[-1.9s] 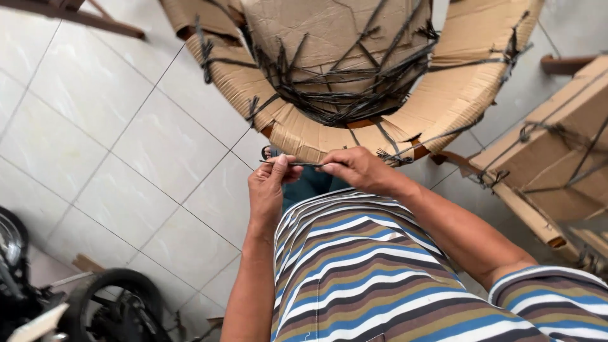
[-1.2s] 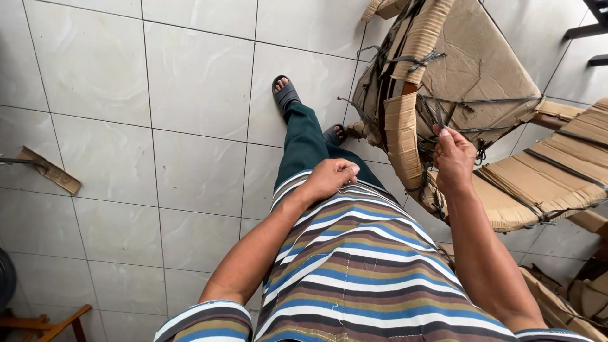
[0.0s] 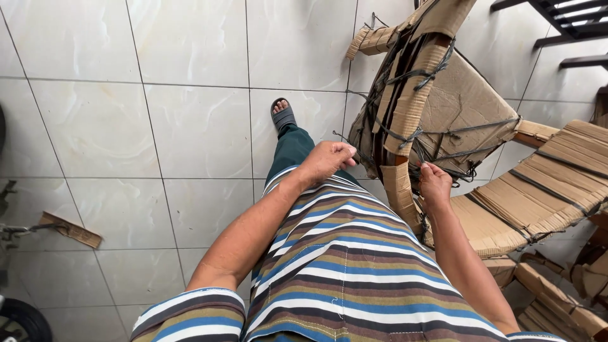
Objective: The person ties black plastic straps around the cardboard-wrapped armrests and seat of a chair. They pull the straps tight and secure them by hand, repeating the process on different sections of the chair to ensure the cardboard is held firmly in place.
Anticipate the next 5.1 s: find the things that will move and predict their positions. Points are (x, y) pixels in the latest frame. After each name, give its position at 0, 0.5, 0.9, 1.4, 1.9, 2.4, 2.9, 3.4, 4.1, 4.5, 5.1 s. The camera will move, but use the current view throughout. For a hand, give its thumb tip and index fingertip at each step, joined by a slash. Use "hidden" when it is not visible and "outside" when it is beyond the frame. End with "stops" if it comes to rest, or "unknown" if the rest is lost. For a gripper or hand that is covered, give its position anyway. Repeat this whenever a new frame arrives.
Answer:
black plastic strap: (418, 154) (423, 142) (451, 166) (417, 157) (377, 147) (364, 155) (379, 161) (357, 176) (476, 224) (485, 231) (454, 196)
left hand: (353, 149)/(356, 151) (362, 128)/(364, 131) (370, 160)/(366, 163) (360, 194)/(356, 197) (331, 186)/(330, 186) (360, 172)/(353, 166) (370, 158)/(376, 159) (341, 179)/(346, 178) (469, 259)/(470, 254) (528, 265)/(521, 260) (426, 206)/(427, 199)
right hand: (424, 164)/(418, 161) (425, 163)/(420, 158) (445, 179)/(441, 174) (419, 165)/(414, 162) (387, 158)/(377, 158) (376, 164)/(371, 164) (385, 176)/(386, 176) (404, 168)/(401, 173) (469, 212)/(459, 210) (445, 228)/(445, 218) (448, 201)/(442, 203)

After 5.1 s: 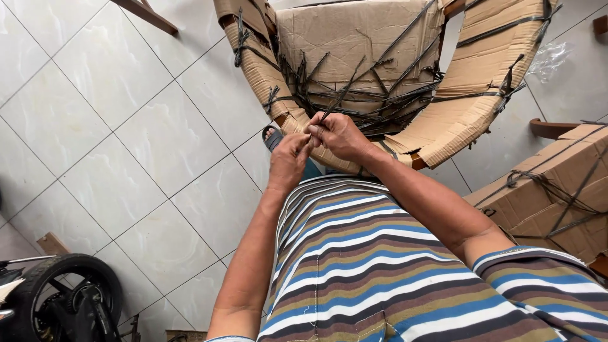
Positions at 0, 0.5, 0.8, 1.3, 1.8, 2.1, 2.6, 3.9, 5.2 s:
black plastic strap: (321, 118) (307, 119) (316, 114) (303, 132) (313, 136) (316, 136) (299, 142) (303, 144) (305, 127)
left hand: (312, 143)/(311, 137) (306, 134)/(310, 139) (307, 136)/(312, 132) (310, 138)/(311, 150) (308, 139)/(313, 150) (307, 141)/(310, 141) (293, 131)/(302, 141) (309, 151)/(305, 155) (312, 133)/(312, 137)
right hand: (310, 126)/(306, 132) (316, 128)/(309, 120) (308, 144)/(305, 138) (304, 129)/(298, 111) (325, 121)/(331, 130) (338, 115)/(342, 124) (304, 145)/(302, 132) (307, 143)/(307, 143) (305, 111)/(294, 103)

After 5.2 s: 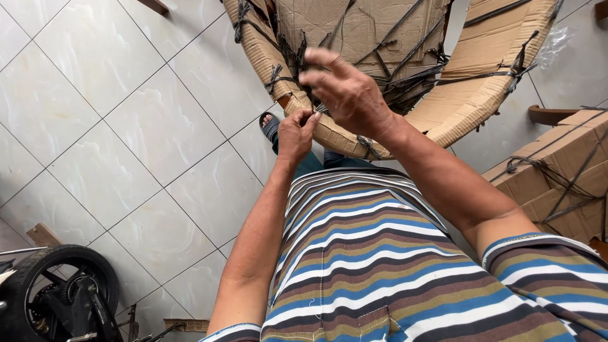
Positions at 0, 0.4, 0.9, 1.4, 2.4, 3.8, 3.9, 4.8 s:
black plastic strap: (312, 106) (307, 106) (300, 105) (301, 113) (308, 121) (310, 119) stops
left hand: (318, 114)/(318, 119) (314, 114)/(315, 119) (306, 110)/(308, 114) (309, 125)/(294, 105) (306, 123)/(305, 122) (303, 130)/(304, 133) (305, 133)/(306, 138) (305, 127)/(302, 128)
right hand: (314, 88)/(303, 79) (312, 108)/(307, 108) (311, 117)/(309, 117) (308, 114)/(305, 113) (312, 121)/(313, 125) (317, 111)/(322, 113) stops

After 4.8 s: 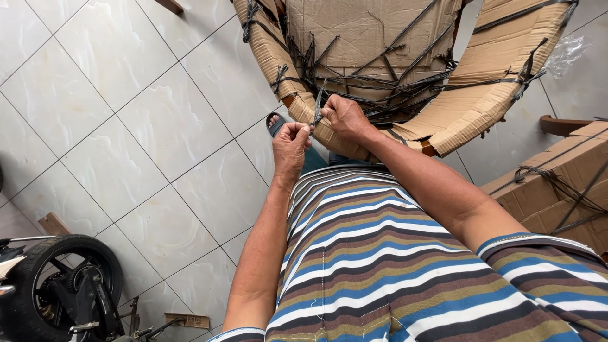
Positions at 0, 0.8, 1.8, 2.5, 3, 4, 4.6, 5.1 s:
black plastic strap: hidden hidden hidden hidden hidden hidden (332, 48) (384, 30)
left hand: (309, 126)/(306, 127) (305, 141)/(294, 136) (289, 186)/(285, 184) (294, 252)/(289, 249) (313, 258)/(308, 259) (340, 131)/(319, 142) (337, 117)/(320, 128) (339, 127)/(319, 138)
right hand: (322, 110)/(327, 113) (321, 110)/(326, 115) (426, 114)/(427, 115) (430, 111)/(431, 113) (431, 112)/(431, 114) (387, 87)/(381, 82) (347, 49)/(337, 49) (404, 39)/(395, 38)

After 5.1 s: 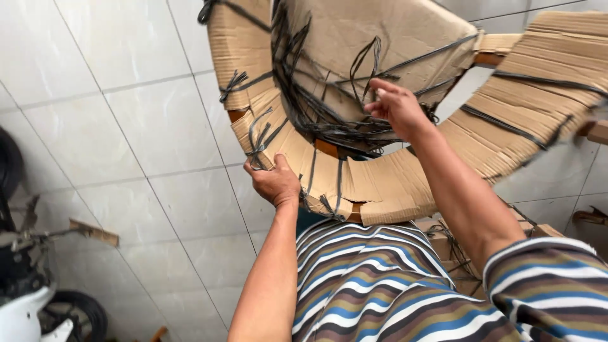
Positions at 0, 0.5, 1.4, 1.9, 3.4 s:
black plastic strap: (369, 68) (329, 171) (292, 255) (318, 231) (329, 129)
left hand: (276, 158)/(252, 158) (284, 165)/(243, 163) (280, 249)/(288, 261) (288, 236)/(290, 238) (249, 234)/(256, 237)
right hand: (382, 92)/(376, 81) (343, 209)/(329, 183) (295, 266)/(293, 261) (343, 228)/(344, 229) (334, 121)/(333, 126)

